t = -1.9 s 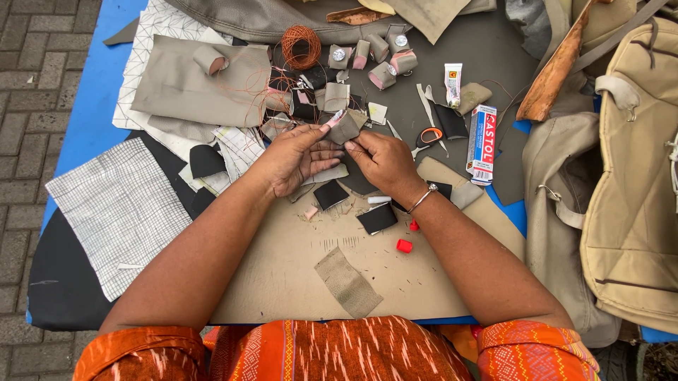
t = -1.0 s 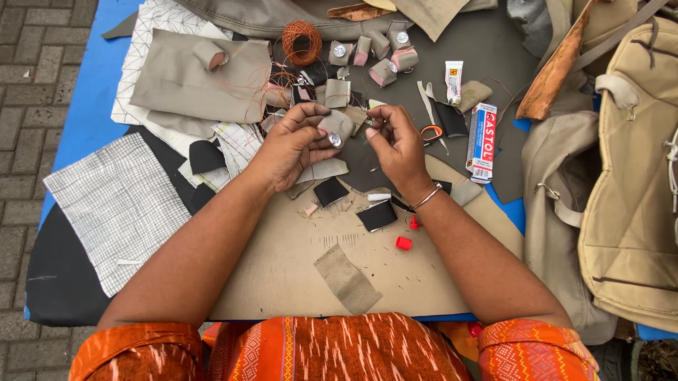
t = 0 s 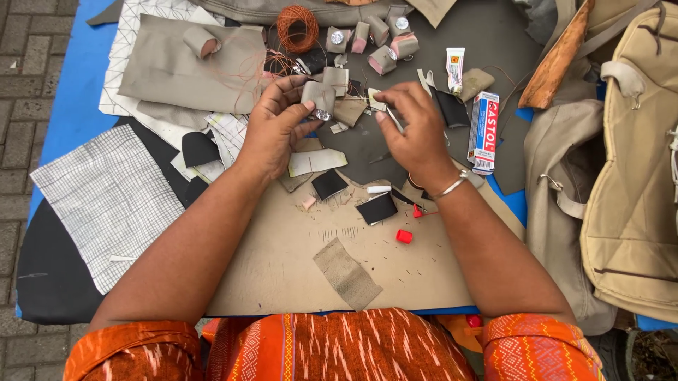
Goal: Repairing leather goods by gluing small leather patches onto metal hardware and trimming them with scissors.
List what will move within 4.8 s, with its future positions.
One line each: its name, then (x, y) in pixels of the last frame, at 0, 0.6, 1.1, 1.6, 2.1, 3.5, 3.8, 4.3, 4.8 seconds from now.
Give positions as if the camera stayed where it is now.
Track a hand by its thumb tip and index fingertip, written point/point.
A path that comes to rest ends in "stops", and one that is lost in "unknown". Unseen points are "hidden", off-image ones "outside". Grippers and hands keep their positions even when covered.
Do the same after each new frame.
folded grey leather piece: (318, 98) (309, 86) (310, 85) (330, 48) (334, 65) (330, 49) (348, 65) (340, 64) (342, 60)
orange and black handled scissors: (414, 139) (405, 149) (403, 139) (407, 124) (409, 126) (377, 100) stops
shiny silver button: (321, 114) (314, 102) hidden hidden hidden hidden hidden hidden hidden
left hand: (314, 104)/(306, 77) (300, 96)/(301, 71) (316, 99)/(301, 63) (330, 62)/(310, 31) (329, 72)/(313, 40) (331, 65)/(319, 31) (345, 81)/(336, 48) (342, 77)/(332, 45) (343, 73)/(334, 41)
right hand: (378, 111)/(376, 96) (422, 166)/(419, 130) (420, 160)/(416, 127) (418, 144)/(413, 123) (427, 138)/(408, 126) (390, 117)/(378, 102) (387, 113)/(376, 98) (385, 108)/(370, 96) (381, 111)/(373, 97)

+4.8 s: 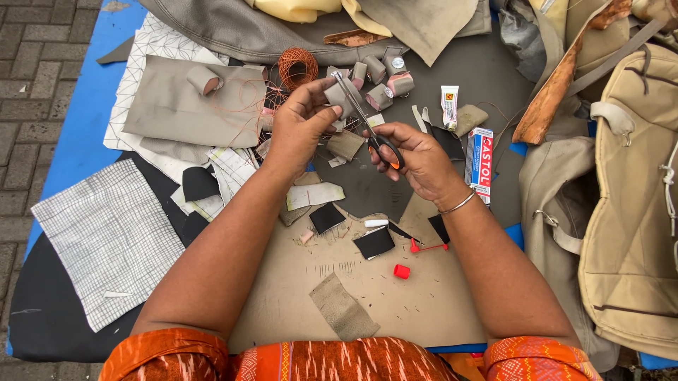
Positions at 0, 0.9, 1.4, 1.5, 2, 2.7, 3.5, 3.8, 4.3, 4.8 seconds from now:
folded grey leather piece: (342, 96) (336, 90) (361, 107) (367, 115) (321, 85) (336, 102) (368, 123) (354, 117) (340, 121) (338, 131)
orange and black handled scissors: (373, 134) (393, 137) hidden hidden hidden hidden (407, 174) stops
shiny silver button: hidden hidden hidden hidden (338, 77) (363, 166) stops
long metal needle: hidden hidden hidden hidden hidden hidden hidden hidden (424, 94) (451, 72)
left hand: (343, 109)/(334, 79) (333, 104)/(323, 74) (365, 121)/(341, 94) (374, 127)/(356, 106) (324, 95)/(313, 84) (333, 94)/(334, 89) (365, 114)/(372, 106) (339, 92)/(358, 93) (344, 98)/(342, 104) (332, 116)/(343, 117)
right hand: (379, 146)/(372, 132) (394, 156)/(406, 140) (369, 142)/(383, 132) (378, 137)/(388, 132) (380, 141)/(388, 146) (362, 151)/(378, 153) (354, 152)/(360, 150) (389, 134)/(368, 124) (423, 103)/(427, 92) (446, 102)/(447, 82)

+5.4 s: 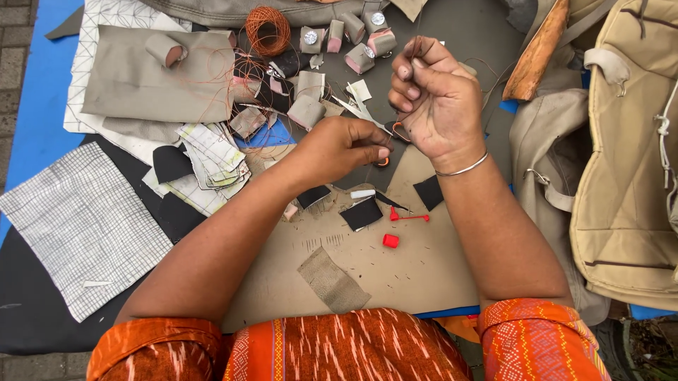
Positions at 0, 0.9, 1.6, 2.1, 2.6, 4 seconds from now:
shiny silver button: (344, 138) (344, 138) (345, 106) (348, 98) (350, 100) (351, 127)
grey leather roll with pink core: (381, 41) (381, 41) (381, 41) (381, 41) (381, 41) (386, 19)
left hand: (387, 153)/(389, 155) (309, 133)/(315, 93) (342, 101)/(342, 93) (339, 90)/(335, 95) (355, 122)/(335, 100) (335, 97)/(335, 75)
right hand: (410, 68)/(409, 52) (353, 132)/(356, 115) (352, 106)/(349, 103) (359, 104)/(348, 97) (358, 103)/(354, 98) (386, 19)/(388, 6)

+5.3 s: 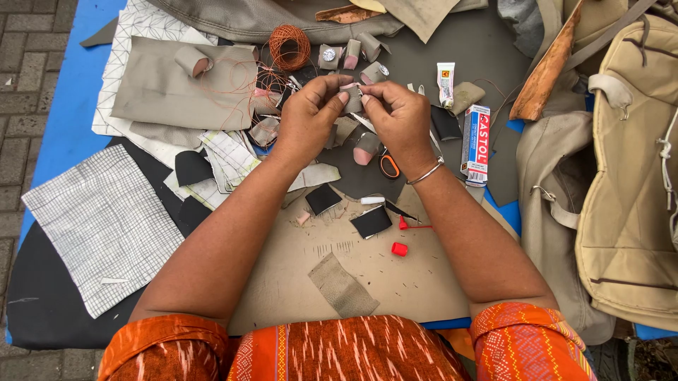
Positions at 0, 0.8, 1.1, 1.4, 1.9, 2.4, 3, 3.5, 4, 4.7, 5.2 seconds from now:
white glue tube: (445, 84) (445, 84) (445, 84) (441, 78) (430, 65) (402, 71) (395, 77) (380, 90) (422, 71) (380, 91) (375, 104)
grey leather roll with pink core: (366, 148) (366, 148) (366, 148) (366, 148) (366, 148) (374, 144) (378, 140) (387, 134) (396, 128) hidden hidden
left hand: (343, 93)/(349, 78) (337, 85)/(338, 71) (323, 150)/(329, 117) (325, 154)/(324, 122) (345, 133)/(349, 119) (356, 149)/(358, 135) (363, 147)/(364, 130) (366, 148)/(360, 127) (363, 143)/(356, 132) (346, 90)/(343, 83) (352, 108)/(341, 73)
right hand: (369, 95)/(360, 87) (358, 98)/(354, 75) (393, 90)/(388, 73) (441, 93)/(455, 85) (428, 79)/(433, 63) (398, 88)/(410, 35) (382, 83)/(386, 71) (380, 87)/(367, 85) (423, 64)/(415, 63) (375, 87)/(367, 78) (359, 95)/(359, 91)

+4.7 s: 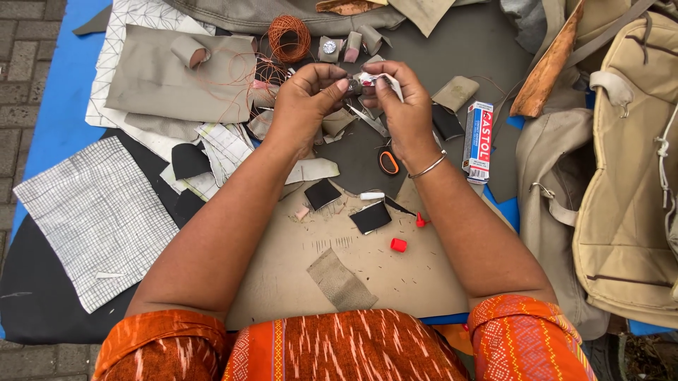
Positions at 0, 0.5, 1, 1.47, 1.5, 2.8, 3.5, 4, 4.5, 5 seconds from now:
white glue tube: (382, 84) (378, 96) (375, 107) (386, 100) (385, 100) (378, 114) (380, 112) (374, 119) stops
left hand: (346, 83)/(343, 75) (353, 101)/(342, 65) (355, 101)/(348, 63) (357, 98)/(351, 78) (356, 96)/(351, 79) (354, 101)/(349, 81) (355, 100)/(349, 83) (358, 104)/(357, 87) (340, 76)/(339, 63) (358, 94)/(353, 74)
right hand: (377, 80)/(368, 71) (360, 87)/(360, 83) (361, 91)/(360, 88) (368, 85)/(366, 82) (368, 85)/(364, 83) (365, 96)/(364, 94) (365, 94)/(364, 93) (368, 100)/(369, 93) (384, 113)/(355, 86) (367, 92)/(372, 60)

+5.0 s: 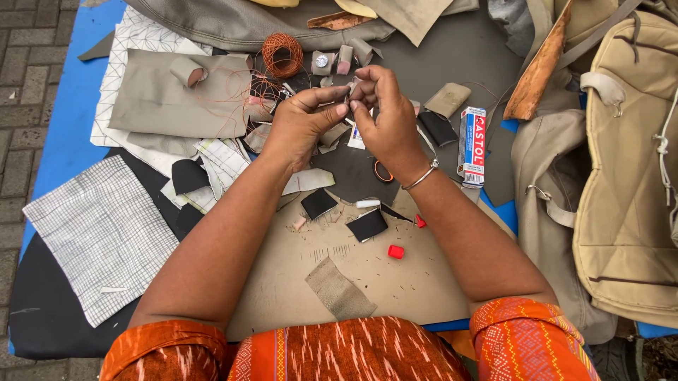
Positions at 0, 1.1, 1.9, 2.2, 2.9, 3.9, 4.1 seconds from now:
orange and black handled scissors: (381, 166) hidden hidden hidden hidden (381, 145) (382, 142)
shiny silver button: (349, 93) hidden (352, 102) hidden hidden (329, 82) (328, 81)
left hand: (350, 105)/(344, 86) (359, 107)/(353, 92) (351, 111)/(350, 95) (355, 108)/(350, 95) (356, 107)/(351, 95) (325, 89)/(322, 80) (322, 85)/(320, 78)
right hand: (358, 103)/(361, 72) (363, 105)/(358, 79) (359, 109)/(361, 81) (359, 111)/(360, 81) (360, 111)/(359, 83) (381, 171)/(402, 148) (394, 162)/(400, 137)

